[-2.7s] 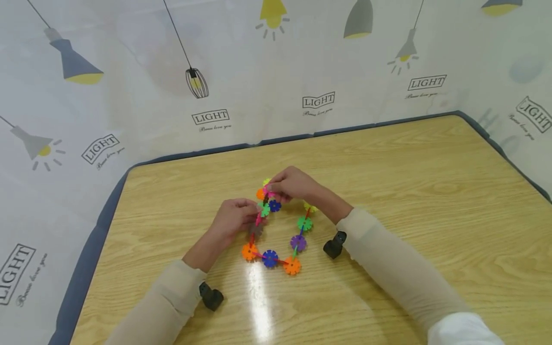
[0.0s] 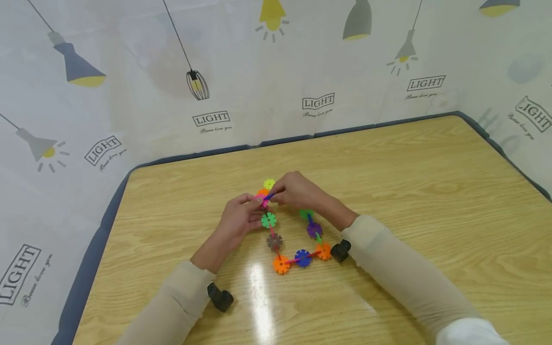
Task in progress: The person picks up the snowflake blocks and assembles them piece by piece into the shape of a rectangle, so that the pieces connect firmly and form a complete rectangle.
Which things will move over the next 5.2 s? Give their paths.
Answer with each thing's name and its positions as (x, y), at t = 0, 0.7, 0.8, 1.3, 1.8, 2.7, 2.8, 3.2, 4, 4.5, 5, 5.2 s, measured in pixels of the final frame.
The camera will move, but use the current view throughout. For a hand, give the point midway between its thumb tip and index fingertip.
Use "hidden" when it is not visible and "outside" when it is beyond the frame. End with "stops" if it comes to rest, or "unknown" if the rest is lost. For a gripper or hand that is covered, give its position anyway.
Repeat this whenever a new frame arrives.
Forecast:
pink snowflake block: (264, 200) (261, 205) (261, 206) (259, 214) (260, 214) (259, 213) (259, 214) (257, 216) (252, 217) (259, 216) hidden hidden
blue snowflake block: (269, 196) (266, 201) (269, 203) (268, 206) (269, 206) (267, 206) (267, 206) (265, 209) (260, 210) (263, 211) hidden hidden
yellow snowflake block: (269, 184) (269, 184) (268, 183) (273, 184) (281, 181) (275, 201) (274, 201) (273, 203) (269, 201) (270, 201) stops
orange snowflake block: (263, 194) (263, 194) (263, 194) (263, 194) (263, 194) (263, 194) (263, 194) (263, 194) (262, 193) (275, 183) (281, 192) (281, 192)
right hand: (270, 199) (273, 181) (271, 181) (275, 184) (280, 180) (273, 196) (271, 196) (267, 195) (264, 191) (276, 185) (282, 193) (282, 193)

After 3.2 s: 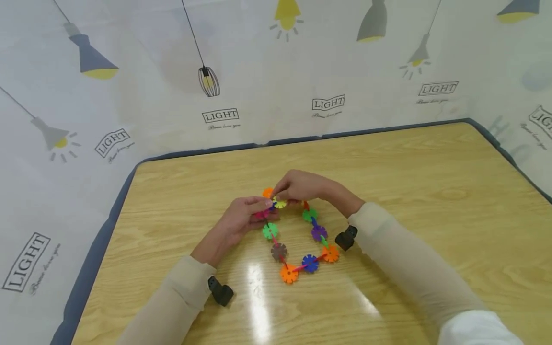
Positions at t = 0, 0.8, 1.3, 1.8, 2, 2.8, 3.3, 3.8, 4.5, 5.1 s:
orange snowflake block: (268, 193) (269, 192) (282, 182) (288, 192) (288, 192) (289, 196) (288, 199) (291, 200) stops
left hand: (273, 201) (275, 202) (277, 203) (278, 198) (280, 200) (280, 203) (281, 202) (283, 202) stops
right hand: (274, 195) (270, 191) (283, 185) (289, 193) (289, 193) (293, 190) (301, 194) (301, 194) (301, 190) (302, 189)

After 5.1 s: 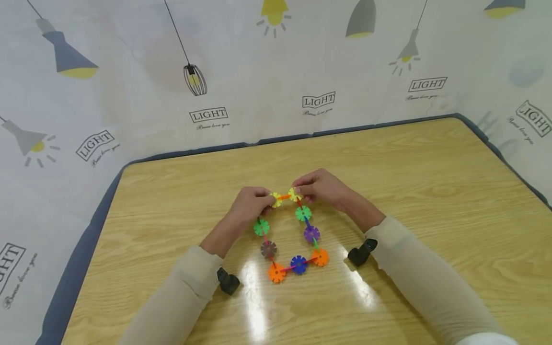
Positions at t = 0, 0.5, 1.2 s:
multicolored snowflake block frame: (286, 235) (287, 235) (294, 209)
yellow snowflake block: (276, 199) (277, 200) (297, 177)
orange snowflake block: (285, 197) (285, 197) (308, 178)
left hand: (276, 200) (277, 200) (254, 186)
right hand: (294, 189) (293, 189) (315, 175)

